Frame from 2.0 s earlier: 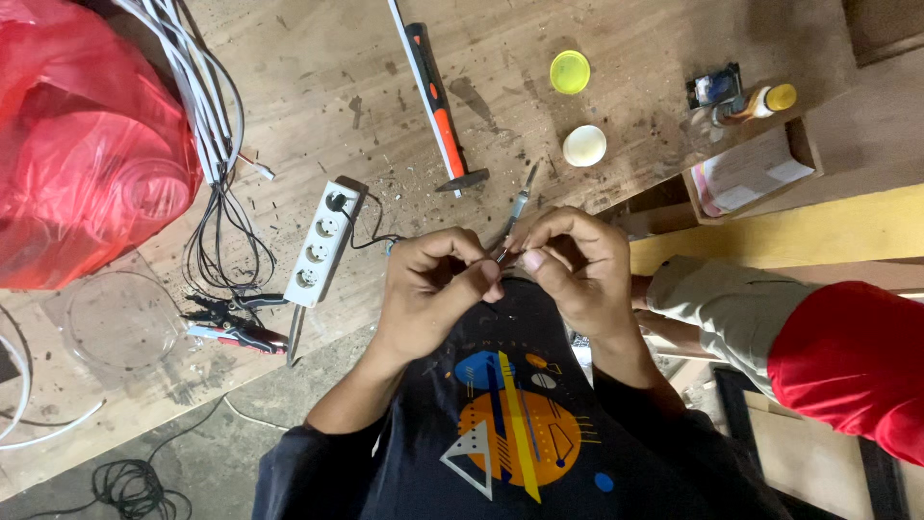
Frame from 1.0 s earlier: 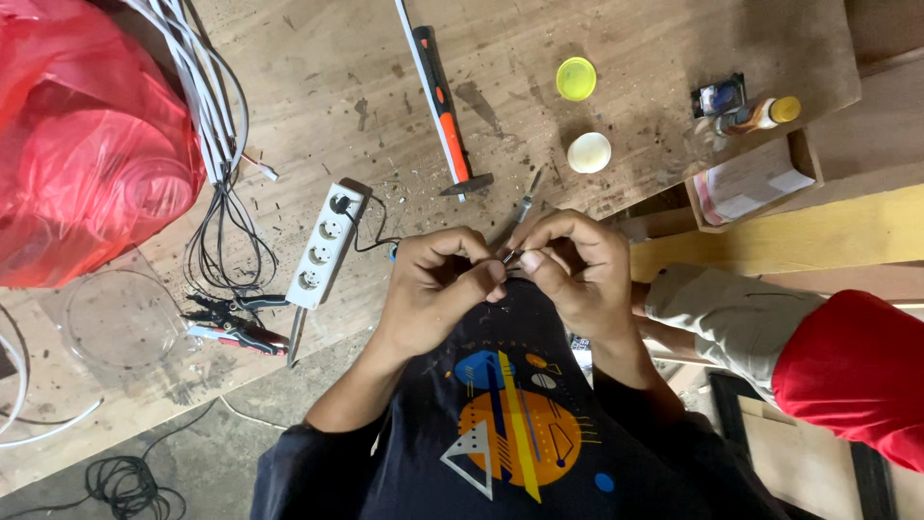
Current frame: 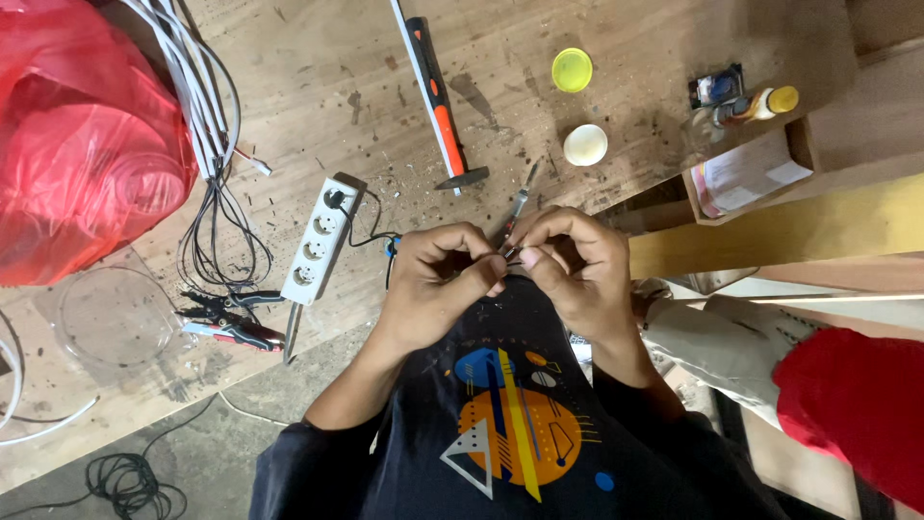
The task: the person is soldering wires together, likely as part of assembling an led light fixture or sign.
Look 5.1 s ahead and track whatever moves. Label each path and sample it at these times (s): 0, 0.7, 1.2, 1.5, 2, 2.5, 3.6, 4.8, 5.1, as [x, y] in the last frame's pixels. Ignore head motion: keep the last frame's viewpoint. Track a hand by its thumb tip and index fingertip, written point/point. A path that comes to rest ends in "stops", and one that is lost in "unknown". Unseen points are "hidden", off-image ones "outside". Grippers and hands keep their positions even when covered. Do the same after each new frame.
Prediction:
short black two-core wire: [508, 254] [517, 246] [532, 246] [557, 221] [546, 201] [469, 193] [320, 214] [384, 194] [440, 188]
left hand: [510, 262]/[497, 280] [513, 255]/[504, 273] [537, 235]/[532, 249] [556, 220]/[553, 240] [543, 207]/[545, 213] [468, 196]/[470, 200] [321, 216]/[328, 217] [382, 194]/[389, 199] [438, 191]/[440, 193]
right hand: [522, 245]/[527, 244] [533, 240]/[534, 235] [591, 207]/[587, 210] [575, 195]/[576, 202] [535, 215]/[540, 193] [512, 219]/[527, 189] [348, 221]/[341, 218] [455, 182]/[451, 184] [522, 217]/[528, 199]

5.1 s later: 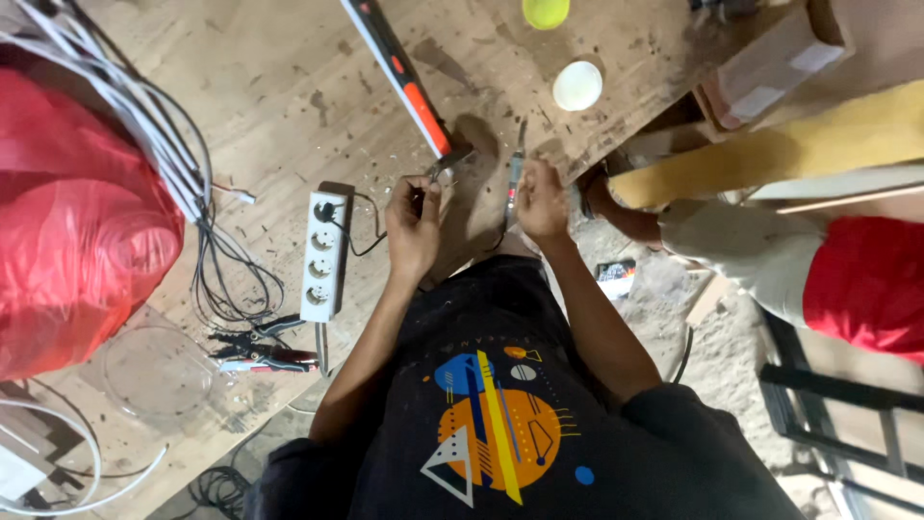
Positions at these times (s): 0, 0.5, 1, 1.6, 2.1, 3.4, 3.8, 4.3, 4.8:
short black two-core wire: [430, 181] [430, 173] [364, 203] [358, 223] [362, 223] [358, 216] [354, 215] [343, 204] [250, 195]
grey soldering iron: [515, 173] [512, 180] [496, 207] [485, 231] [490, 231] [489, 225] [484, 222] [484, 217] [487, 207]
left hand: [429, 185]/[432, 187] [443, 177]/[436, 174] [391, 209]/[381, 209] [388, 222]/[378, 219] [394, 224]/[383, 220] [389, 217]/[379, 213] [386, 215]/[376, 211] [369, 205]/[363, 203] [248, 203]/[277, 199]
right hand: [525, 181]/[527, 161] [518, 177]/[509, 167] [510, 200]/[500, 198] [502, 232]/[490, 221] [507, 232]/[492, 220] [505, 226]/[492, 216] [500, 222]/[486, 213] [499, 215]/[487, 209] [506, 202]/[495, 197]

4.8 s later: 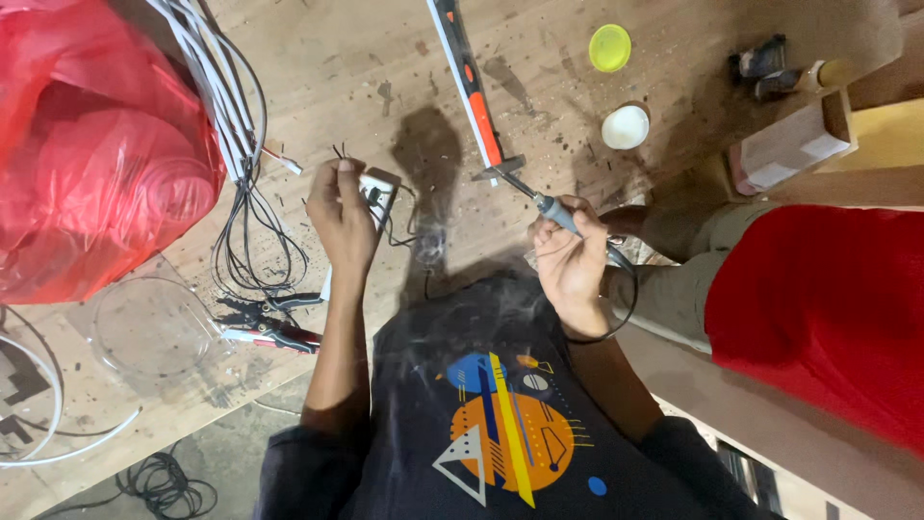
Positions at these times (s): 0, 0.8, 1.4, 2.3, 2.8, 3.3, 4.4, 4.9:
short black two-core wire: [342, 156] [460, 227] [458, 224] [456, 221] [457, 222] [457, 208] [464, 214] [465, 219]
grey soldering iron: [557, 214] [561, 264] [559, 259] [556, 259] [560, 254] [564, 244] stops
left hand: [340, 162]/[363, 166] [452, 239]/[460, 241] [452, 235]/[459, 234] [453, 233]/[460, 232] [452, 232]/[461, 232] [453, 211]/[463, 213] [462, 215]/[473, 214] [460, 220]/[467, 232]
right hand: [577, 212]/[566, 206] [585, 266]/[575, 256] [581, 259]/[573, 251] [575, 261]/[576, 254] [581, 253]/[573, 243] [587, 232]/[573, 238] [580, 234]/[568, 241] [586, 234]/[569, 232]

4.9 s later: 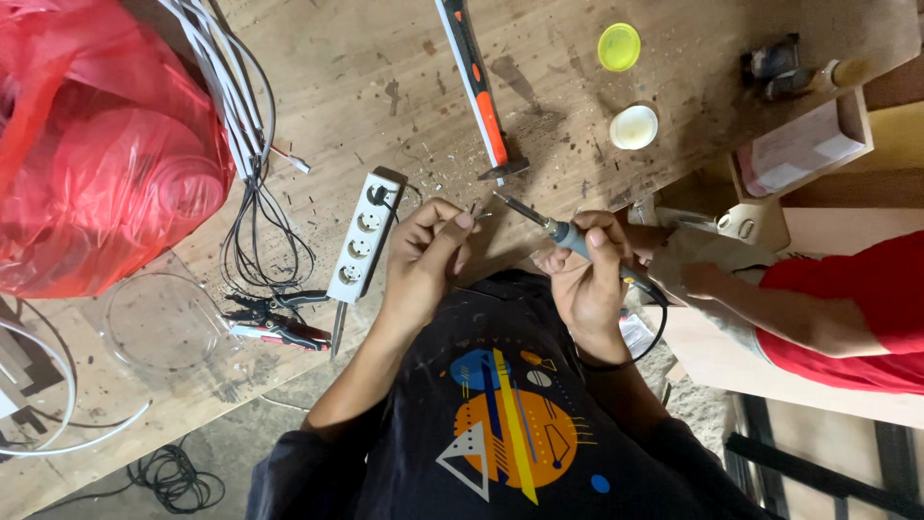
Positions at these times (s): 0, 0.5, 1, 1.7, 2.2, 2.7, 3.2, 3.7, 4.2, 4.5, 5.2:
short black two-core wire: [471, 215] [465, 222] [466, 223] [469, 225] [466, 225] [471, 226] [473, 227] [475, 225] [499, 236] [600, 238] [601, 254]
grey soldering iron: [573, 240] [560, 252] [557, 251] [557, 252] [556, 255] [563, 253] [565, 254] [578, 242] [646, 219] [702, 201] [736, 173]
left hand: [466, 216]/[473, 228] [464, 222]/[461, 237] [466, 222]/[463, 237] [465, 225]/[462, 237] [466, 224]/[462, 240] [469, 226]/[465, 240] [469, 227]/[468, 241] [467, 226]/[467, 234] [497, 242]/[516, 243] [608, 255]/[627, 242] [602, 269]/[598, 246]
right hand: [592, 232]/[575, 229] [571, 254]/[563, 237] [563, 253]/[557, 238] [566, 254]/[562, 238] [565, 258]/[561, 243] [578, 247]/[566, 241] [579, 245]/[568, 244] [599, 238]/[590, 233] [662, 238]/[658, 212] [719, 215]/[714, 189] [753, 181]/[744, 161]

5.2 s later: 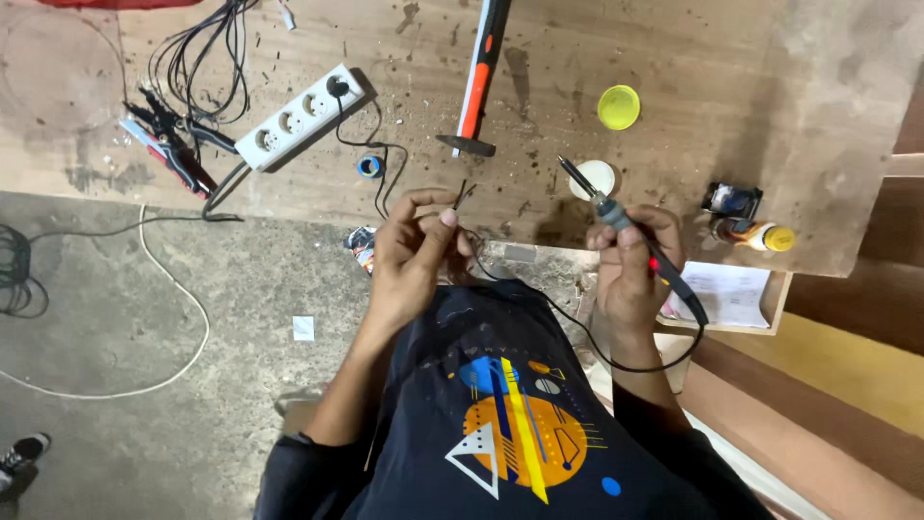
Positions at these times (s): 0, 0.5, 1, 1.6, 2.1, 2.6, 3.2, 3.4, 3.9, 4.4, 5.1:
short black two-core wire: [458, 204] [420, 230] [414, 236] [424, 221] [435, 176] [448, 165] [451, 164] [450, 159] [454, 161] [450, 182] [450, 184]
grey soldering iron: [618, 218] [605, 221] [605, 221] [604, 209] [553, 190] [509, 201] [504, 193] [507, 193] [508, 200] [482, 173] [489, 174]
left hand: [450, 215]/[461, 197] [415, 238]/[421, 238] [405, 238]/[418, 239] [422, 227]/[428, 229] [432, 178]/[438, 185] [442, 167]/[446, 176] [446, 168]/[452, 176] [446, 165]/[452, 172] [448, 169]/[453, 175] [442, 183]/[447, 180] [446, 184]/[450, 190]
right hand: [626, 231]/[631, 212] [600, 237]/[617, 214] [602, 236]/[625, 215] [629, 214]/[618, 197] [565, 190]/[558, 177] [514, 200]/[515, 195] [502, 190]/[509, 187] [507, 192]/[514, 189] [508, 194]/[512, 195] [463, 183]/[476, 171] [466, 193]/[481, 169]

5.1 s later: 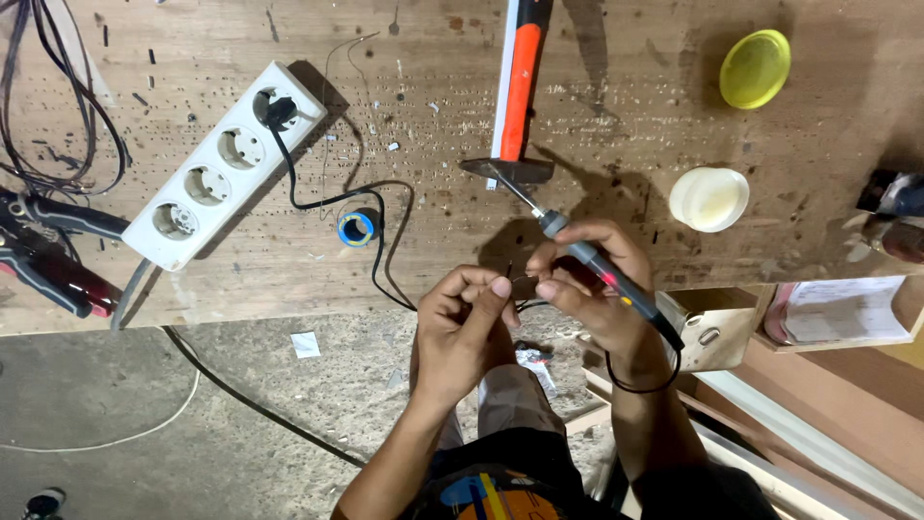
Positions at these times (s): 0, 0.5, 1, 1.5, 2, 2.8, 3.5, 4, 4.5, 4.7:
short black two-core wire: [510, 276] [519, 287] [494, 201] [485, 196] stops
grey soldering iron: [576, 247] [565, 254] [583, 228] [572, 233] [565, 227] [561, 225] [572, 229] [576, 226] [571, 224] [567, 225]
left hand: [503, 278]/[511, 286] [513, 293]/[518, 297] [492, 211]/[496, 226] [482, 204]/[490, 218] stops
right hand: [538, 286]/[559, 235] [532, 281]/[544, 241] [590, 233]/[576, 205] [569, 219]/[571, 212] [565, 213]/[567, 214] [558, 211]/[560, 211] [572, 215]/[567, 214] [581, 209]/[583, 216] [572, 207]/[573, 216] [571, 204]/[573, 215]

